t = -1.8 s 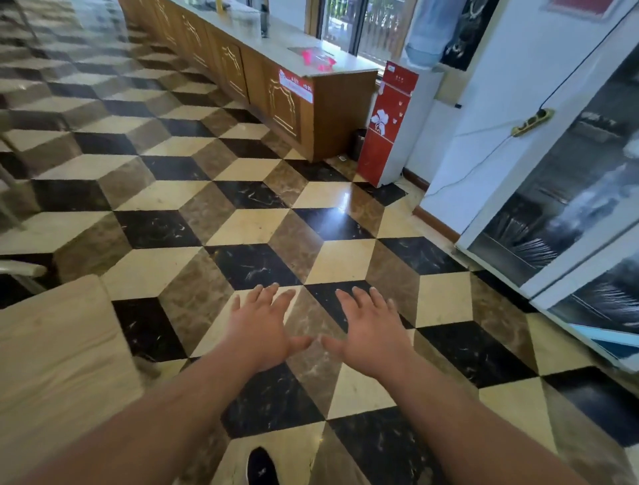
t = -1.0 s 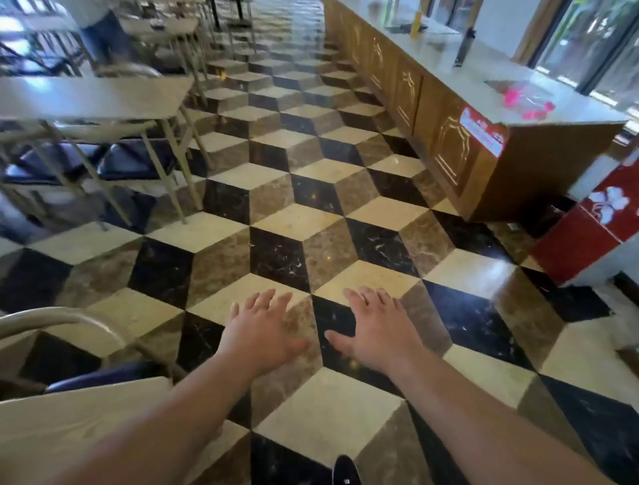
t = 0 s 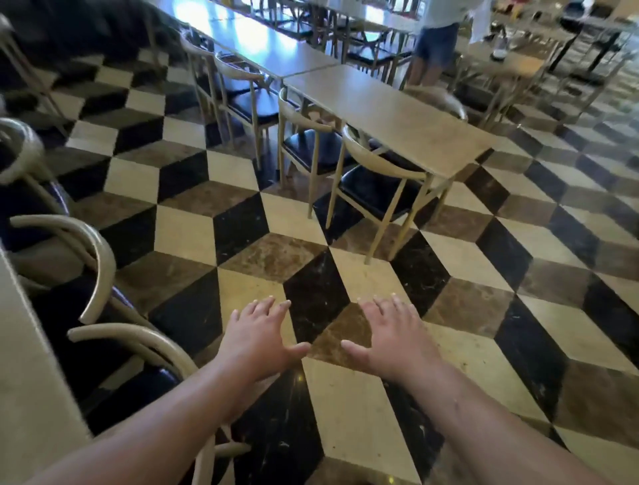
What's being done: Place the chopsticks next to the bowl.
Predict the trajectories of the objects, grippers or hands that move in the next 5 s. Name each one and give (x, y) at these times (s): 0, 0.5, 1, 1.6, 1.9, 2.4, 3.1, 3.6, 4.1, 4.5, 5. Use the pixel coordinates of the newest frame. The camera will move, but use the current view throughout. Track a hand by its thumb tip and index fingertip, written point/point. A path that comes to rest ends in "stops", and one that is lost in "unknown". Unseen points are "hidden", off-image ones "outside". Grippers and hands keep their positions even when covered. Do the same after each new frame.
left hand: (314, 338)/(290, 291) (243, 217)/(205, 203) (144, 186)/(99, 186) (33, 130)/outside outside outside outside outside outside outside outside
right hand: (343, 335)/(362, 295) (269, 203)/(268, 179) (156, 165)/(146, 146) (46, 106)/(32, 91) (11, 98)/outside outside outside outside outside outside outside

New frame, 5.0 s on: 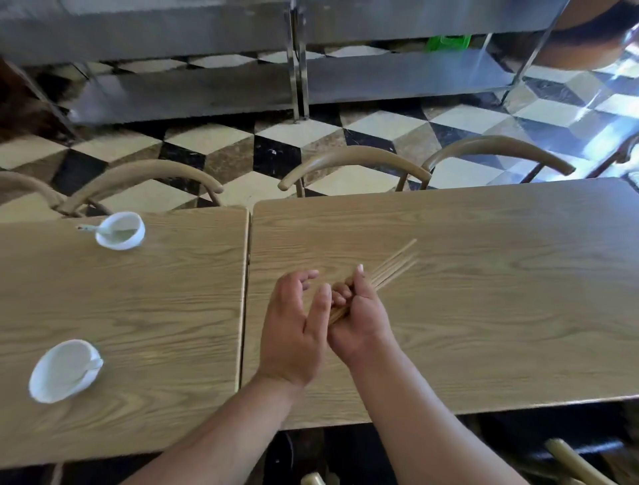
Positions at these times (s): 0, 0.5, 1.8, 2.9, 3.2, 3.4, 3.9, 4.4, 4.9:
bunch of wooden chopsticks: (367, 287) (193, 332) (52, 356) outside outside outside outside outside outside
pair of wooden chopsticks: hidden hidden (77, 356) (164, 359) stops
left hand: (321, 286)/(316, 275) (189, 311)/(210, 334) (38, 344)/(48, 359) outside outside outside outside outside outside
right hand: (354, 267)/(351, 289) (168, 352)/(169, 361) (28, 382)/(20, 388) outside outside outside outside outside outside

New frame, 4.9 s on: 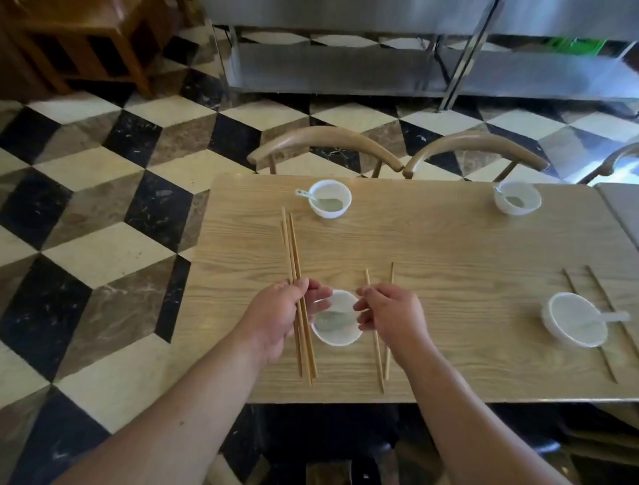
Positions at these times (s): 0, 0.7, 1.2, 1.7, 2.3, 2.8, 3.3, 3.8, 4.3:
bunch of wooden chopsticks: (299, 297) outside (33, 99) (110, 1) (254, 3) (380, 19) (416, 92) (333, 138) (343, 178)
pair of wooden chopsticks: hidden hidden hidden hidden hidden hidden hidden (318, 152) (295, 220)
left hand: (302, 282)/(317, 288) outside (33, 102)/(40, 112) (114, 3)/(118, 12) (251, 6)/(249, 12) (375, 20)/(369, 28) (409, 75)/(404, 79) (328, 117)/(326, 117) (335, 164)/(336, 161)
right hand: (366, 294)/(358, 300) outside (30, 122)/(26, 130) (106, 22)/(102, 29) (239, 9)/(237, 12) (359, 20)/(355, 25) (398, 73)/(400, 75) (327, 109)/(330, 103) (301, 186)/(298, 183)

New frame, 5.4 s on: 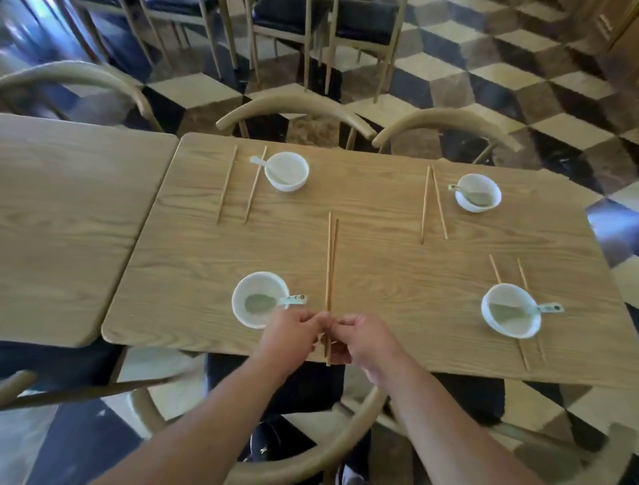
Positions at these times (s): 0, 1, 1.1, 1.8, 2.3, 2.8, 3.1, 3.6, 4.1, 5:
bunch of wooden chopsticks: (330, 288) (311, 288) (311, 288) (311, 288) (311, 288) (318, 287) (320, 289) (320, 288) (334, 295) (309, 294)
left hand: (326, 313)/(330, 329) (300, 330)/(301, 333) (296, 331)/(299, 332) (294, 349)/(293, 350) (304, 328)/(297, 331) (309, 329)/(303, 330) (311, 332)/(306, 333) (312, 332)/(306, 335) (312, 334)/(306, 337) (316, 331)/(308, 329)
right hand: (322, 322)/(318, 334) (319, 306)/(322, 321) (320, 304)/(322, 321) (320, 303)/(322, 319) (320, 303)/(322, 318) (325, 305)/(333, 319) (310, 298)/(323, 301) (350, 284)/(334, 274) (348, 288)/(345, 285) (310, 300)/(322, 301)

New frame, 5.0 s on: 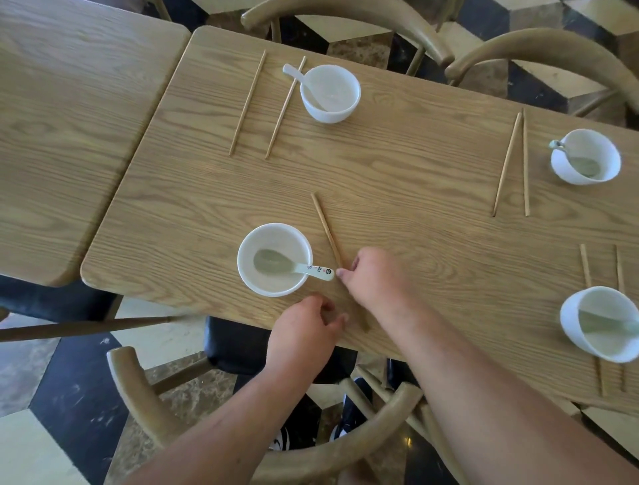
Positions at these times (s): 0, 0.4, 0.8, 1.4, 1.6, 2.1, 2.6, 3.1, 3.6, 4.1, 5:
bunch of wooden chopsticks: (337, 260) (319, 251) (349, 260) (349, 262) (346, 261) (347, 262) (350, 265) (350, 264) (349, 265) (346, 264) (343, 265)
left hand: (343, 310)/(332, 305) (330, 301)/(321, 291) (325, 303)/(334, 302) (329, 301)/(334, 301) (330, 300)/(333, 298) (329, 301)/(334, 296) (328, 303)/(336, 298) (328, 302)/(334, 301) (330, 304)/(335, 301) (329, 302)/(333, 300) (259, 275)/(254, 293)
right hand: (339, 269)/(354, 273) (327, 281)/(338, 286) (337, 300)/(338, 308) (336, 301)/(338, 304) (336, 301)/(338, 305) (337, 303)/(338, 306) (336, 300)/(340, 306) (336, 297)/(343, 308) (343, 299)/(345, 310) (342, 300)/(346, 309) (341, 241)/(342, 253)

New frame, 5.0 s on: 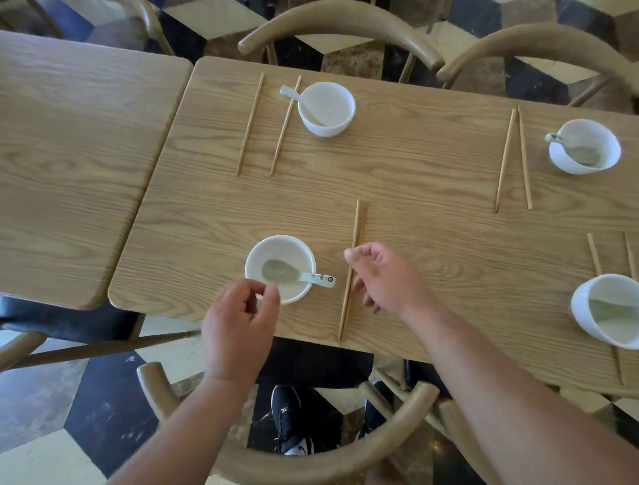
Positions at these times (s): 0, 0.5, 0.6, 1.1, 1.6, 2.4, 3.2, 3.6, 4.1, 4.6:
pair of wooden chopsticks: (619, 305) (619, 305) (619, 305) (619, 305) (619, 305) (619, 305) (619, 305) (622, 303) (630, 306) (633, 307)
white bowl with green spoon: (280, 269) (286, 271) (290, 272) (300, 276) (303, 275) (303, 275) (303, 275) hidden hidden hidden
left hand: (272, 287)/(269, 304) (260, 277)/(265, 256) (264, 278)/(269, 256) (275, 281)/(280, 259) (278, 272)/(263, 248) (591, 331)/(571, 310) (613, 363)/(611, 372) (638, 359)/(628, 358) outside/(626, 353) (635, 352)/(619, 363)
right hand: (348, 250)/(350, 260) (315, 278)/(316, 256) (318, 278)/(319, 257) (328, 284)/(328, 262) (334, 283)/(344, 257) outside outside outside outside outside

